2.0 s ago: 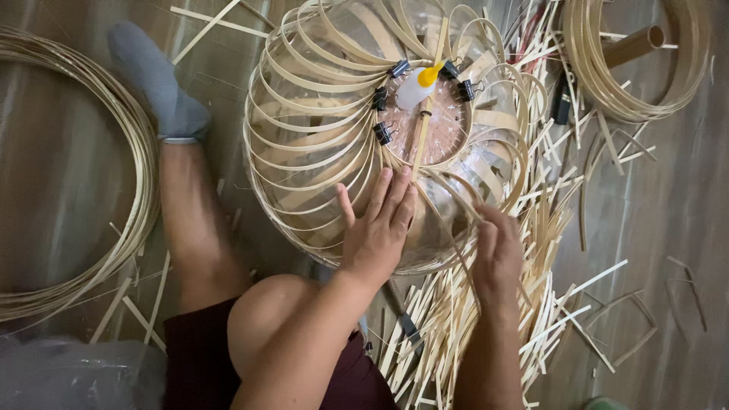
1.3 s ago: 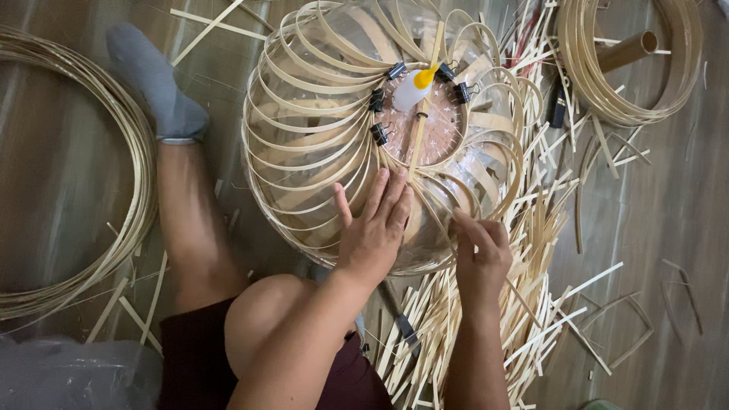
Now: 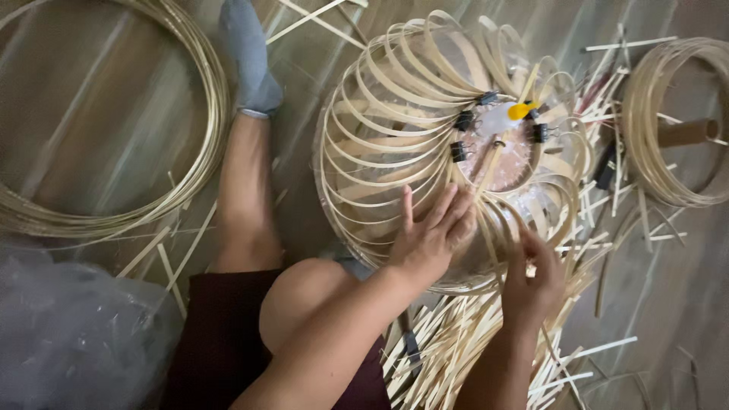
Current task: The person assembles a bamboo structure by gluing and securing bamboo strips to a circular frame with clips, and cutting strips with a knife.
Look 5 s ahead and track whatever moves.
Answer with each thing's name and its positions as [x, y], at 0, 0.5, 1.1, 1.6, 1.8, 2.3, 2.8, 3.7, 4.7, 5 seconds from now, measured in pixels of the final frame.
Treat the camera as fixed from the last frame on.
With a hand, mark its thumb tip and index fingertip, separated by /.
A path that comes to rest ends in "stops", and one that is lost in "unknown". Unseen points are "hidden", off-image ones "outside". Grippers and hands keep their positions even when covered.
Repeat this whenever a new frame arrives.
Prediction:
small glue bottle with yellow nozzle: [502, 118] [506, 119] [534, 255] [518, 253] [517, 248] [515, 241] [512, 237] [519, 167] stops
black binder clip: [540, 133] [540, 133] [540, 133] [540, 133] [540, 133] [540, 133] [540, 133] [540, 133] [493, 181] [484, 191]
left hand: [455, 234]/[476, 206] [451, 241]/[470, 208] [461, 235]/[480, 209] [458, 239]/[476, 208] [458, 238]/[477, 209] [461, 238]/[478, 208] [462, 237]/[478, 210] [457, 237]/[469, 221] [455, 230]/[476, 202] [453, 235]/[475, 206]
right hand: [515, 242]/[527, 231] [479, 131]/[527, 106] [510, 263]/[537, 245] [504, 255]/[533, 246] [504, 248]/[529, 239] [502, 241]/[529, 233] [499, 238]/[526, 231] [505, 182]/[537, 170] [622, 207]/[613, 213] [495, 199]/[502, 194]

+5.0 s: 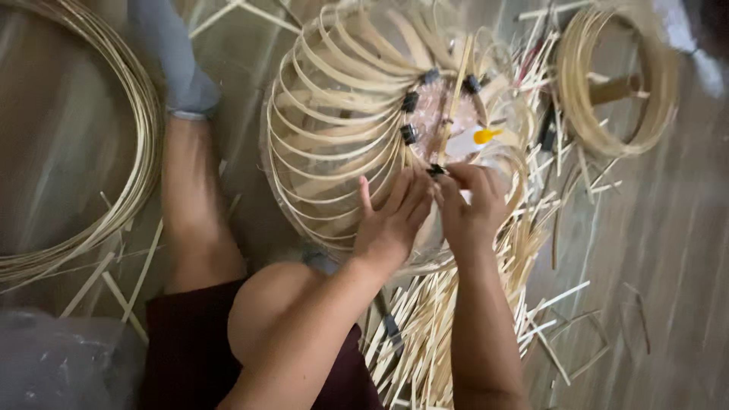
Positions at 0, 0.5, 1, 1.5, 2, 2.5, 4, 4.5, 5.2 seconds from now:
black binder clip: [436, 171] [419, 159] [425, 156] [409, 146] stops
knife with wooden handle: [388, 322] [388, 322] [388, 322] [388, 322] [388, 322] [388, 322] [362, 300] [394, 338] [380, 295]
left hand: [412, 219]/[429, 187] [409, 223]/[430, 190] [413, 225]/[435, 191] [223, 140]/[229, 132] [188, 121]/[189, 111] [182, 124]/[187, 113] [277, 218]/[281, 211] [281, 230]/[287, 221] [286, 249]/[293, 227]
right hand: [447, 178]/[452, 173] [432, 157]/[433, 151] [431, 170]/[438, 145] [404, 270]/[414, 253] [368, 281]/[373, 261] [362, 284]/[366, 263] [357, 312]/[375, 296] [388, 333]/[396, 322] [358, 289]/[373, 275]

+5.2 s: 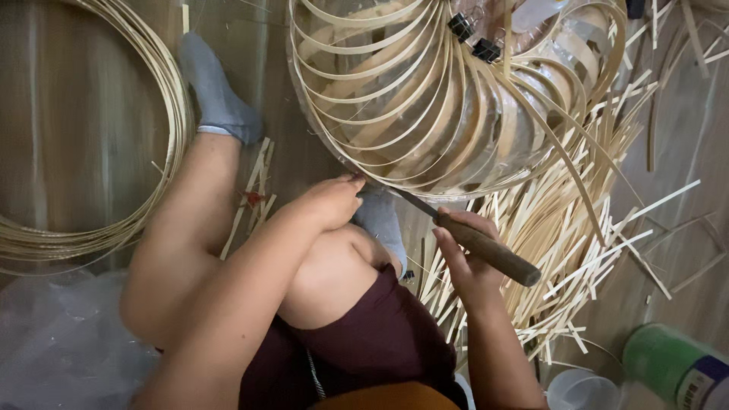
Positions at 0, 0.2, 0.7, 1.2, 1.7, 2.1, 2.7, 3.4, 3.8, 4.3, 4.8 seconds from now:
knife with wooden handle: [465, 233] [459, 225] [445, 253] [418, 240] [435, 220] [436, 222] [438, 227] [456, 241] [446, 259] [431, 276] [465, 263]
left hand: [360, 201]/[363, 177] [360, 197]/[362, 173] [495, 275]/[507, 265] [451, 218]/[472, 209] [438, 213]/[453, 198] [440, 214]/[452, 199] [439, 221]/[446, 203] [460, 236]/[465, 217] [450, 264]/[463, 244] [407, 342]/[419, 335] [450, 302]/[459, 292]
right hand: [438, 234]/[454, 217] [428, 225]/[443, 208] [464, 225]/[502, 196] [483, 306]/[481, 277] [414, 212]/[425, 212] [407, 207]/[413, 205] [417, 209]/[424, 215] [411, 204]/[413, 209] [407, 206]/[412, 202] [557, 217]/[601, 213] [507, 253]/[503, 247]

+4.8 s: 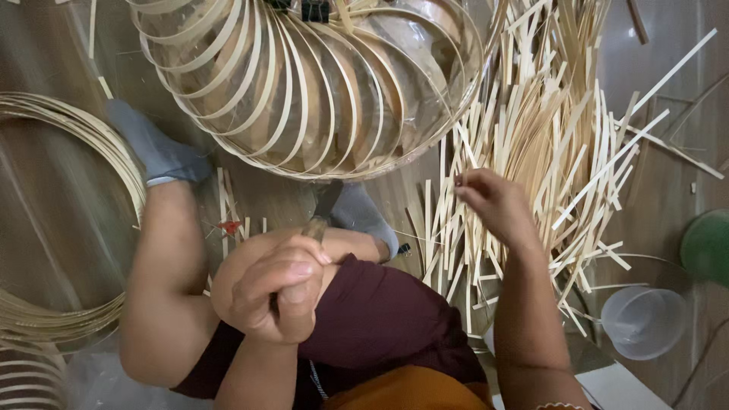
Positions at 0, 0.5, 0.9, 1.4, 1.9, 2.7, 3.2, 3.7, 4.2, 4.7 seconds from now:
small glue bottle with yellow nozzle: outside outside outside outside outside outside [552, 4] [498, 84] [462, 137] [462, 137]
knife with wooden handle: [316, 229] [314, 222] [315, 218] [326, 220] [523, 181] [425, 223] stops
round bamboo frame with curved ribs: [311, 40] [311, 40] [311, 40] [311, 40] [311, 40] [311, 40] [299, 6] [327, 18] [319, 20] [314, 22]
flat bamboo crossbar stick: [344, 14] [344, 14] [344, 14] [344, 14] [344, 14] [344, 14] [344, 14] [344, 14] [344, 14] outside
left hand: [296, 274]/[302, 262] [283, 261]/[289, 239] [273, 259]/[276, 232] [337, 263]/[337, 248] [333, 165]/[333, 114] [337, 80]/[328, 19] [326, 77]/[327, 27] [315, 74]/[335, 34] [310, 76]/[294, 7] [292, 72]/[281, 6]
right hand: [459, 192]/[457, 187] [377, 181]/[386, 178] [367, 176]/[375, 171] [362, 191]/[372, 172] [494, 174]/[491, 176] [382, 11]/outside outside [438, 156]/[450, 141] [500, 165]/[505, 159] [317, 49]/[326, 8]

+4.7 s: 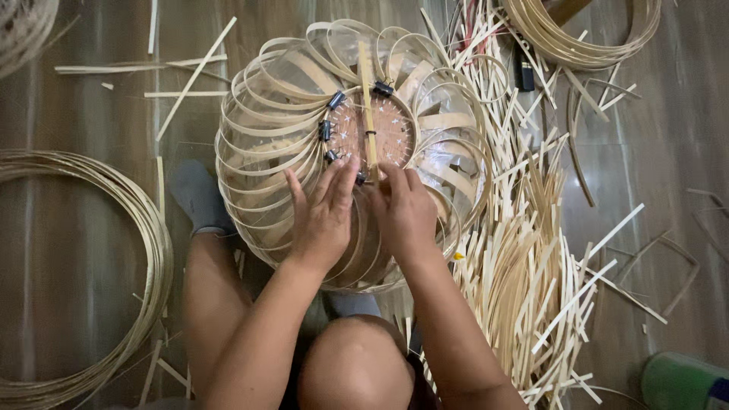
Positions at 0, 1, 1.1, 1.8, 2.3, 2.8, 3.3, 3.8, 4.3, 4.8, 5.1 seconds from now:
left hand: [346, 197]/[353, 160] [345, 194]/[354, 161] [347, 194]/[357, 161] [349, 196]/[368, 169] [345, 196]/[372, 171] [351, 197]/[370, 176] [388, 224]/[397, 197] [404, 235]/[397, 190] stops
right hand: [369, 187]/[382, 165] [394, 177]/[401, 169] [397, 178]/[403, 169] [404, 194]/[412, 183] [406, 196]/[409, 193] [411, 187]/[415, 182] [410, 186]/[414, 181] [409, 187]/[414, 181] [456, 210]/[467, 197] [468, 298]/[477, 290] [537, 301]/[541, 290]

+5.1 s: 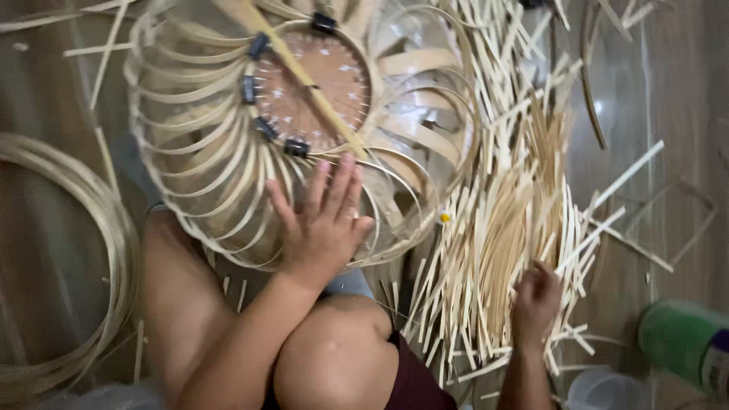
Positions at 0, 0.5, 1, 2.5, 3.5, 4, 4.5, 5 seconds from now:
thin bamboo strip: [533, 253] [414, 211] [406, 192] [386, 186] [393, 200] stops
left hand: [375, 216]/[359, 167] [368, 219]/[353, 172] [362, 215]/[345, 170] [363, 217]/[343, 169] [374, 219]/[366, 175] stops
right hand: [528, 273]/[534, 260] [437, 229]/[430, 215] [417, 196]/[412, 181] [406, 187]/[401, 174] [479, 265]/[492, 255] [491, 266]/[488, 251] [483, 263]/[486, 260] [491, 261]/[496, 265]

